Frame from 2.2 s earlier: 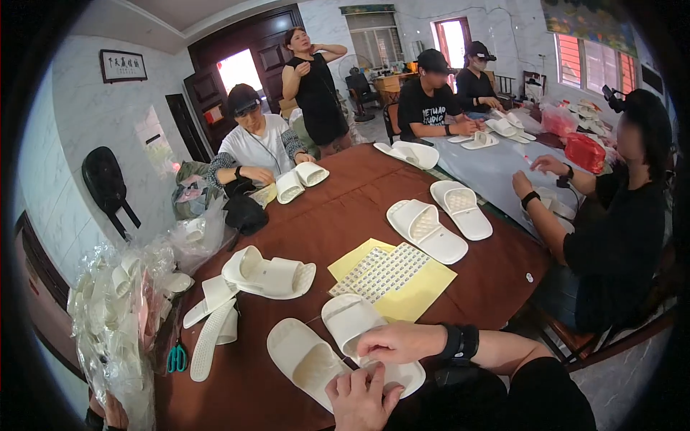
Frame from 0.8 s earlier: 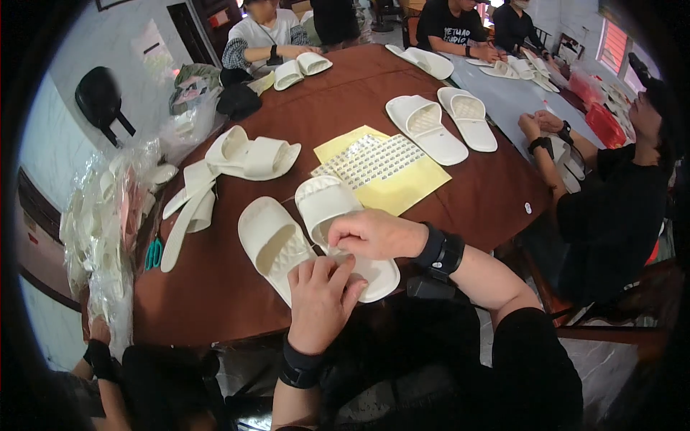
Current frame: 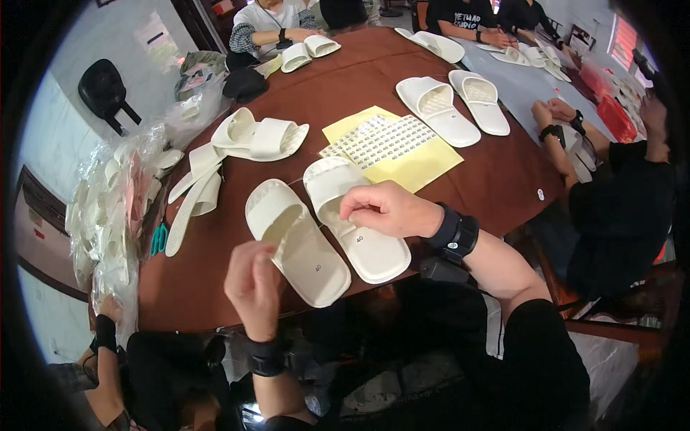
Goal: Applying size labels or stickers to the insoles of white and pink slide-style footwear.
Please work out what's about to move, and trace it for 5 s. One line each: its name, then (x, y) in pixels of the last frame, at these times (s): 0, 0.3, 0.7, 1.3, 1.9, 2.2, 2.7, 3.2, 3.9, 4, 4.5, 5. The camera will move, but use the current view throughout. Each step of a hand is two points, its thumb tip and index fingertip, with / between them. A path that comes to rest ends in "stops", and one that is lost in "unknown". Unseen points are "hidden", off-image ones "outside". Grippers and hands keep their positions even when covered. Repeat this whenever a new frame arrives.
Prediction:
white slide sandal: (351, 218) (351, 218) (351, 218) (349, 213) (355, 217) (339, 220) (392, 175) (498, 49) (451, 111) (447, 111) (457, 105) (467, 102)
white slide sandal: (295, 242) (295, 242) (295, 242) (295, 242) (295, 242) (281, 244) (309, 271) (469, 67) (449, 64) (445, 63) (455, 59) (450, 62)
left hand: (264, 254)/(272, 251) (251, 250)/(248, 239) (261, 251)/(255, 240) (263, 252)/(257, 241) (261, 252)/(257, 240) (258, 253)/(254, 239) (259, 254)/(255, 242) (262, 252)/(259, 245) stops
right hand: (352, 219)/(345, 216) (351, 223)/(346, 221) (359, 247)/(354, 241) (361, 239)/(347, 228) (352, 189)/(344, 178) (336, 184)/(324, 163) (388, 96)/(359, 68) (510, 46)/(510, 25) (484, 107)/(480, 83) (482, 109)/(476, 84) (443, 130)/(434, 103) (459, 115)/(457, 91)

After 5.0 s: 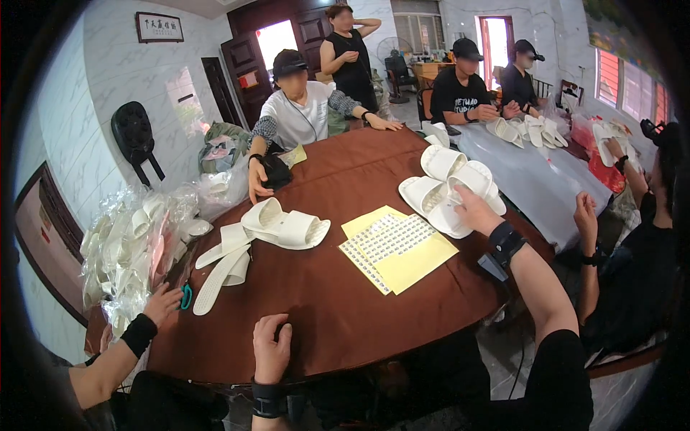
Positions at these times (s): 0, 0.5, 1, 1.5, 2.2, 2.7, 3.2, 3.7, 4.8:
white slide sandal: (464, 196) (478, 196) (477, 197) (481, 166) hidden hidden hidden hidden hidden
white slide sandal: (222, 277) (222, 277) (224, 265) (258, 286) (328, 333) (330, 324) (332, 321) (318, 317) (326, 284)
white slide sandal: (226, 242) (226, 242) (225, 239) (308, 253) (318, 275) (318, 274) (320, 276) (285, 289) (290, 314)
left hand: (287, 327)/(285, 319) (214, 309)/(196, 291) (212, 294)/(204, 287) (208, 306)/(221, 302) (267, 329)/(276, 325) (275, 303)/(273, 285) (297, 290)/(295, 270) (274, 318)/(262, 304) (302, 340)/(295, 332)
right hand: (457, 208)/(455, 187) (486, 196)/(482, 191) (475, 217)/(469, 212) (459, 238)/(453, 233) (420, 297)/(411, 289) (404, 323)/(392, 312) (385, 364)/(367, 350) (366, 344)/(350, 326) (343, 335)/(333, 307)

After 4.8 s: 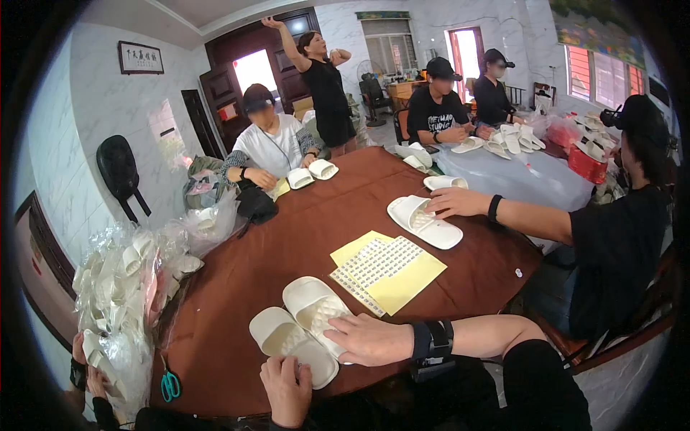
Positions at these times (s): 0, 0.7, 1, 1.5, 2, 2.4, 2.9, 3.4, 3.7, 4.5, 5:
left hand: (303, 368)/(295, 361) (331, 364)/(333, 349) unknown
right hand: (343, 359)/(330, 333) (346, 364)/(332, 334) (346, 363)/(331, 335) (346, 364)/(333, 336) (345, 365)/(335, 336) (346, 364)/(336, 337) (345, 365)/(336, 336) (351, 355)/(338, 333) (345, 338)/(330, 319) (341, 325)/(327, 322) (341, 326)/(325, 322)

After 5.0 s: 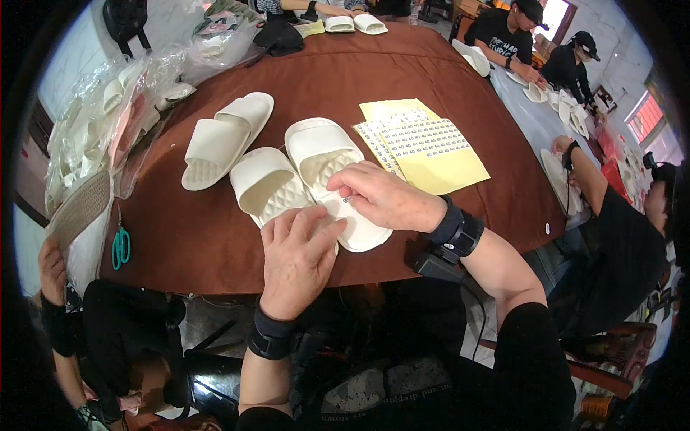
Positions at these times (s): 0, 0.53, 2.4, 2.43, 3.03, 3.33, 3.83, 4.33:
right hand: (353, 196)/(334, 184) (353, 195)/(334, 181) (346, 189)/(332, 177) (347, 190)/(333, 177) (350, 185)/(334, 175) (367, 186)/(351, 175) (363, 189)/(351, 182) (357, 180)/(353, 173)

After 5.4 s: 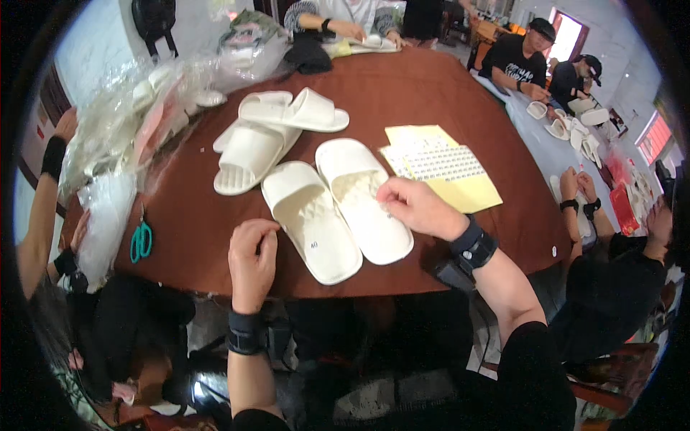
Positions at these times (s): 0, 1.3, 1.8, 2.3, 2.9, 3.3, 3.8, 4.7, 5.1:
white slide sandal: (362, 199) (501, 135) (541, 175) (550, 178) (550, 178) (550, 178) (550, 178) (550, 178) hidden
white slide sandal: (310, 221) (456, 142) (509, 155) (531, 155) (531, 155) (531, 155) (531, 155) (531, 155) hidden
white slide sandal: (247, 159) (247, 159) (247, 158) (248, 154) (328, 212) (355, 213) (326, 229) (375, 220) (375, 220)
white slide sandal: (275, 131) (275, 131) (272, 129) (275, 126) (392, 170) (417, 177) (455, 178) (402, 215) (402, 215)
left hand: (269, 234)/(271, 230) (267, 240)/(269, 229) (221, 180)/(231, 175) (229, 179)/(228, 164) (252, 243)/(251, 202) (282, 235)/(286, 208) (203, 198)/(215, 182) (294, 183)/(297, 166) (379, 308)/(392, 278)
right hand: (385, 204)/(383, 200) (471, 138)/(472, 145) (515, 169)/(515, 158) (516, 189)/(513, 170) (443, 181)/(430, 169) (459, 171)/(441, 178) (505, 139)/(490, 147) (431, 140)/(425, 133) (467, 140)/(458, 134)

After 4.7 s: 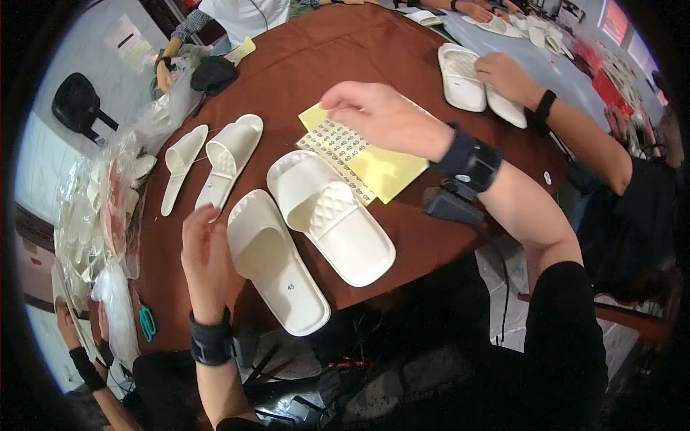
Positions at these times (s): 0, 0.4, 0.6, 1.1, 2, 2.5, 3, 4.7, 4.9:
left hand: (218, 228)/(216, 209) (345, 319)/(340, 291) (355, 301)/(355, 270) (359, 289)/(358, 261) stops
right hand: (335, 113)/(328, 107) (382, 91)/(369, 88) (378, 115)/(367, 113) (387, 143)/(373, 137) (384, 142)/(367, 138) (387, 144)/(367, 139) (386, 142)/(366, 137) (380, 140)/(361, 132) (377, 136)/(361, 130)

